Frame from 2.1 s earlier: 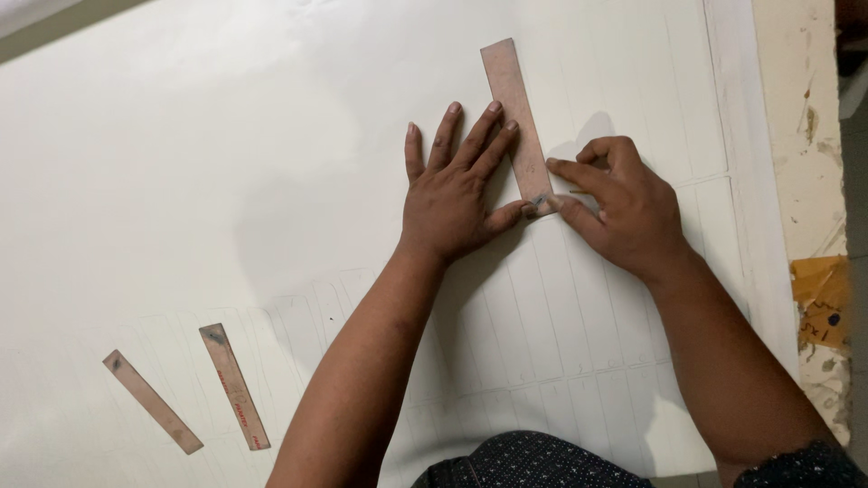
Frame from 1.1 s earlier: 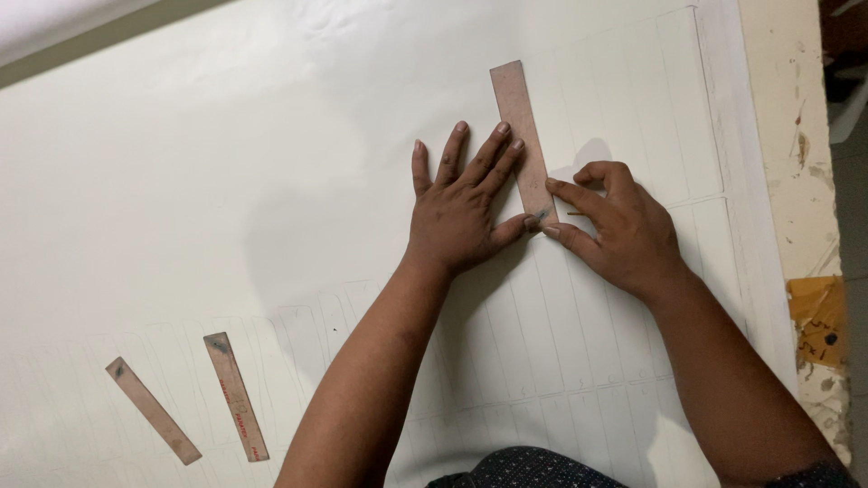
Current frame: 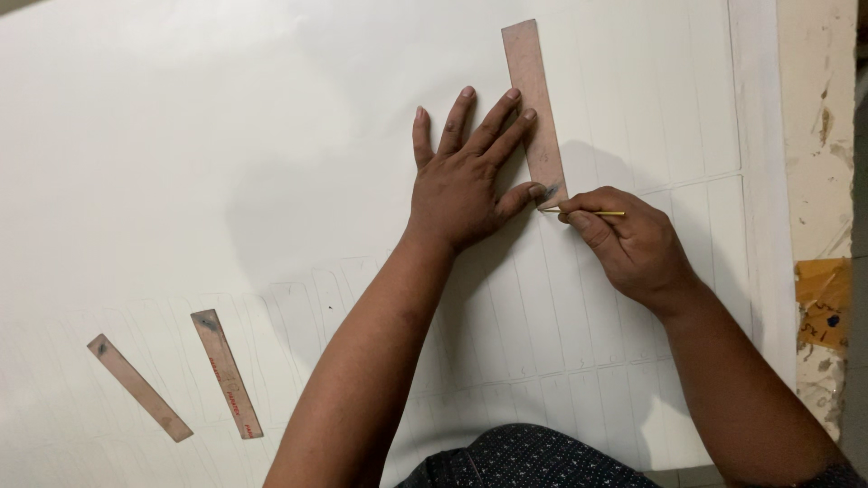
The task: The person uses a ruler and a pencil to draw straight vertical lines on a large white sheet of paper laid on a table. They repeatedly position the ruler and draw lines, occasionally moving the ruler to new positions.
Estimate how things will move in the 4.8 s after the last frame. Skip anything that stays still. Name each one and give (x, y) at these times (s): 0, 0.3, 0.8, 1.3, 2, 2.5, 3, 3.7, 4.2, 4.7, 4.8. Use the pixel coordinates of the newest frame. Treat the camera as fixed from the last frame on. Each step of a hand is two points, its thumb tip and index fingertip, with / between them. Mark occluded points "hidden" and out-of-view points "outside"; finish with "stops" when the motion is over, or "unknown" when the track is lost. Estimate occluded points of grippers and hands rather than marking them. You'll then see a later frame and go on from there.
wide brown ruler strip: (534, 114) (536, 113) (539, 110) (550, 103) (550, 109) (548, 109) (546, 106) (508, 118) stops
thin yellow pencil: (583, 211) (582, 213) (635, 197) (569, 185) (536, 19) outside (601, 73) (579, 124) (581, 127) stops
left hand: (548, 193)/(529, 117) (548, 194)/(530, 117) (546, 191)/(538, 144) (593, 248)/(589, 230) (579, 219)/(566, 186) (577, 216)/(565, 184) (533, 186)/(530, 134) (513, 203)/(500, 118) (512, 204)/(498, 121) stops
right hand: (576, 215)/(565, 209) (570, 214)/(565, 209) (617, 187)/(614, 186) (563, 195)/(562, 186) (529, 19)/(536, 25) outside/(536, 3) (599, 72)/(587, 79) (559, 134)/(543, 125) (560, 137)/(541, 127) (556, 143)/(538, 134) (556, 145)/(538, 136)

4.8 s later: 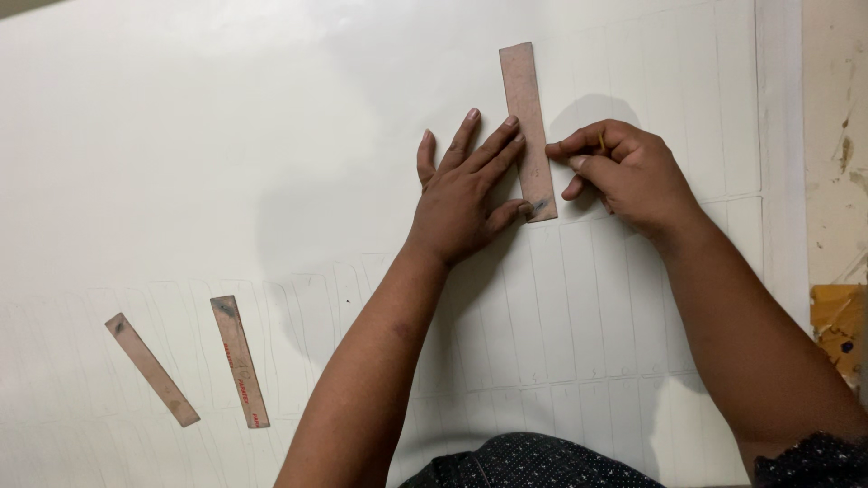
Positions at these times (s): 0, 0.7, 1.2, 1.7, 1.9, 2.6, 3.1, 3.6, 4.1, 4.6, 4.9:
thin yellow pencil: (604, 148) (606, 189) (572, 221) (617, 185) (564, 184) (538, 195) (526, 36) (544, 18) (549, 20) (592, 42) (556, 28)
left hand: (529, 214)/(521, 140) (535, 212)/(529, 141) (539, 212)/(531, 141) (540, 207)/(543, 179) (580, 231)/(578, 194) (571, 255)/(584, 224) (567, 171)/(558, 169) (562, 175)/(556, 189) (545, 212)/(555, 202) (529, 223)/(524, 177) (532, 222)/(535, 181)
right hand: (576, 160)/(559, 151) (605, 181)/(592, 182) (568, 226)/(562, 220) (605, 189)/(603, 181) (557, 187)/(556, 178) (533, 203)/(537, 198) (519, 39)/(526, 45) (538, 15)/(545, 22) (538, 45)/(546, 34) (546, 76)/(562, 25) (521, 86)/(543, 37)

